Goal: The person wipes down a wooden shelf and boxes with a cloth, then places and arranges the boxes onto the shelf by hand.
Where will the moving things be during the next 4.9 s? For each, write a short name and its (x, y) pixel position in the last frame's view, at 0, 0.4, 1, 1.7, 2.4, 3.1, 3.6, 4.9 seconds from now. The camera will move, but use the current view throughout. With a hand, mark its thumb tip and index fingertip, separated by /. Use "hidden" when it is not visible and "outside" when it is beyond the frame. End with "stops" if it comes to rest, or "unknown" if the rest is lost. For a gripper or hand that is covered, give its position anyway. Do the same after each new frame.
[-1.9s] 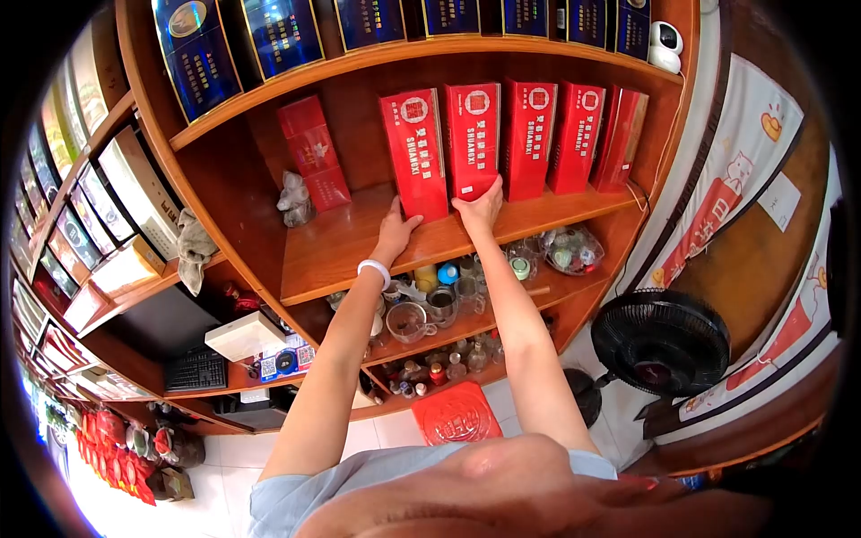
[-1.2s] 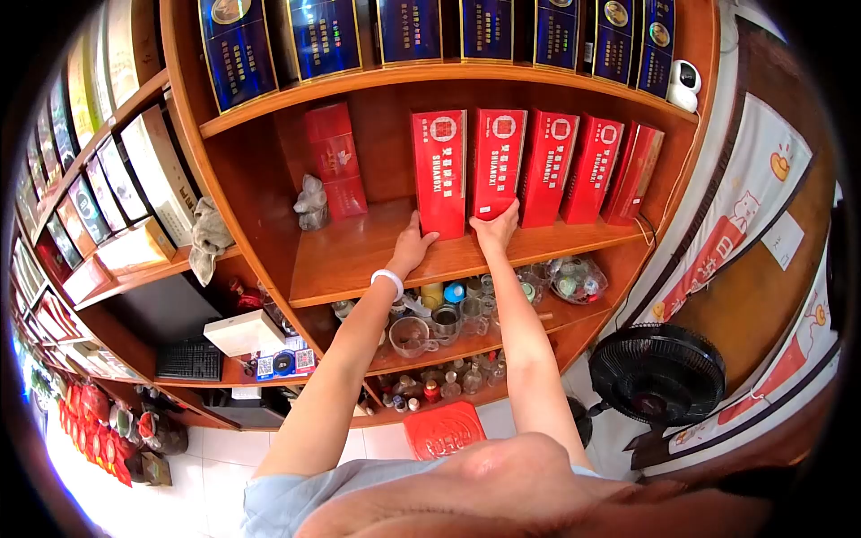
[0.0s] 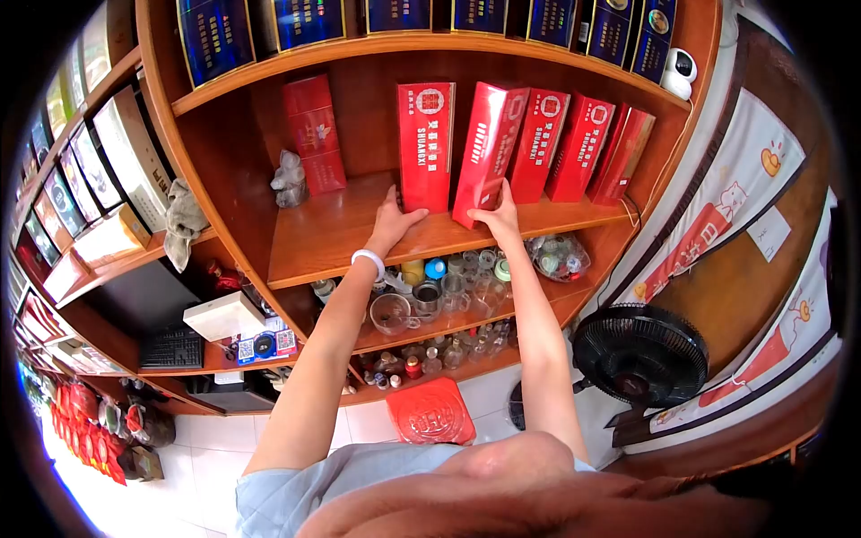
red Shuangxi carton with white sticker: (490, 151) (463, 174) (417, 233) (416, 247) (417, 246) (417, 246) (419, 250) (426, 246)
left hand: (425, 211)/(399, 184) (408, 207)/(407, 192) (382, 254)/(432, 249) (389, 269)/(435, 264) (389, 271)/(434, 266) (389, 270)/(434, 265) (390, 273)/(434, 267) (401, 272)/(438, 266)
right hand: (469, 211)/(497, 176) (461, 253)/(501, 210) (448, 299)/(451, 288) (445, 316)/(448, 310) (447, 316)/(450, 309) (447, 314)/(450, 308) (449, 315)/(452, 312) (454, 307)/(457, 304)

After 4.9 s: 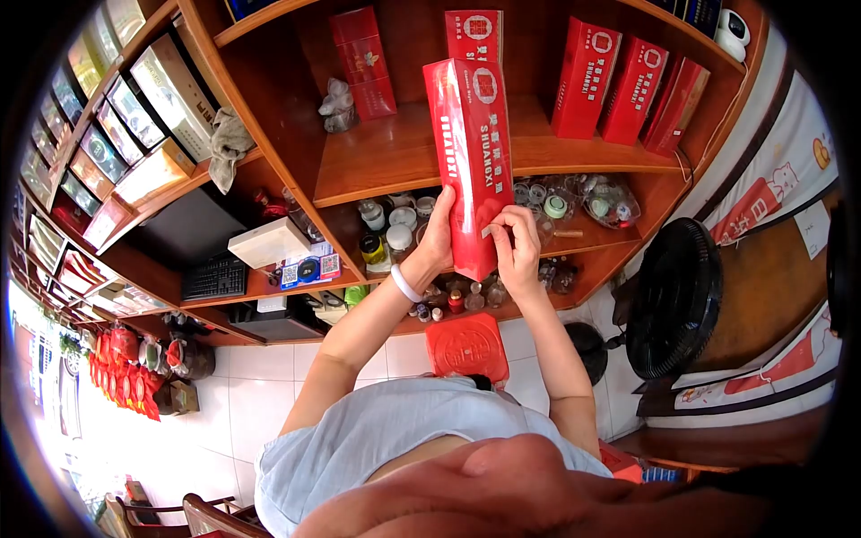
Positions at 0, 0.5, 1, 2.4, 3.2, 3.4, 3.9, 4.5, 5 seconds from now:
red Shuangxi carton with white sticker: (472, 161) (467, 162) (462, 162) (502, 197) (498, 227) (483, 242) (462, 251) (462, 251) (464, 258)
left hand: (446, 185)/(484, 184) (440, 182)/(484, 182) (441, 185)/(477, 182) (488, 236)/(485, 203) (471, 242)/(472, 206) (455, 251)/(469, 215) (439, 247)/(459, 217) (447, 249)/(468, 221) (445, 256)/(473, 229)
right hand: (497, 224)/(500, 221) (496, 229)/(500, 220) (498, 230)/(503, 231) (561, 230)/(552, 222) (546, 227)/(550, 227) (538, 238)/(543, 235) (517, 265)/(523, 262) (510, 271)/(523, 230) (514, 273)/(523, 232)

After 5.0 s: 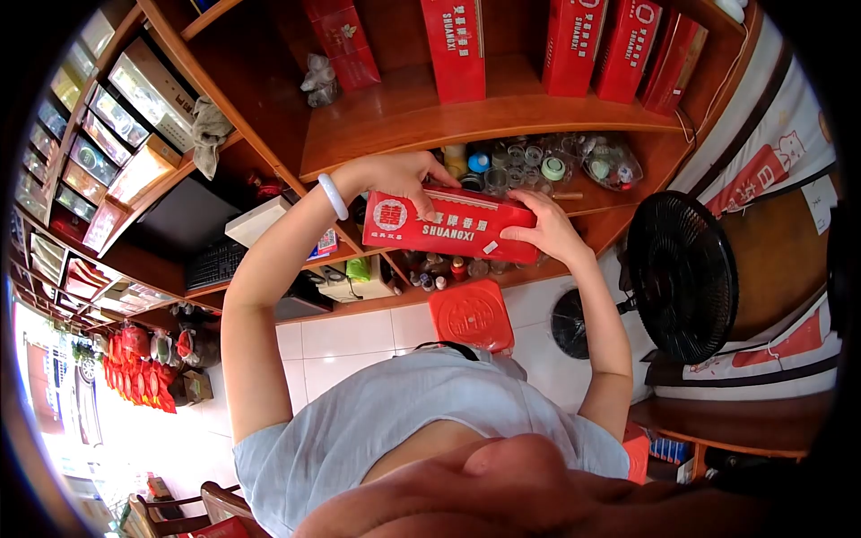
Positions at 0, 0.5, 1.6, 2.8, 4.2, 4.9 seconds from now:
red Shuangxi carton with white sticker: (451, 223) (500, 136) (522, 34) stops
left hand: (429, 222)/(460, 192) (443, 98)/(435, 65) (514, 98)/(498, 88) (509, 90)/(496, 87) (469, 87)/(455, 70) (468, 87)/(457, 72)
right hand: (506, 236)/(514, 194) (532, 189)/(542, 163) (529, 82)/(543, 68) (539, 87)/(545, 73) (549, 84)/(570, 74) (549, 79)/(599, 66)

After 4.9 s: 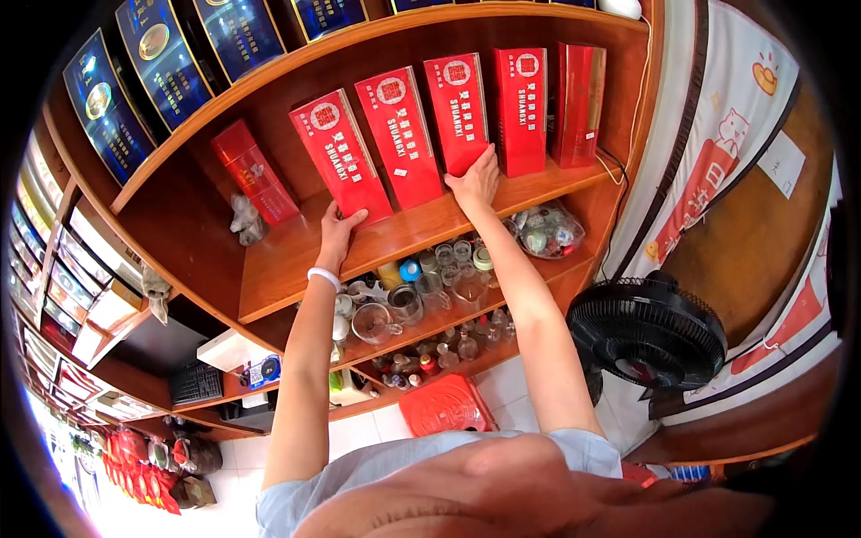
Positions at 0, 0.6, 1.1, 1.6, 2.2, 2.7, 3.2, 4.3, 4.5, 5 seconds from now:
right hand: (446, 176)/(495, 144) (453, 175)/(500, 145) (502, 161)/(546, 142) (508, 163)/(553, 144) (500, 161)/(541, 140) (454, 178)/(500, 144) (456, 177)/(500, 145) (398, 196)/(442, 160) (397, 197)/(442, 159) (389, 191)/(441, 156)

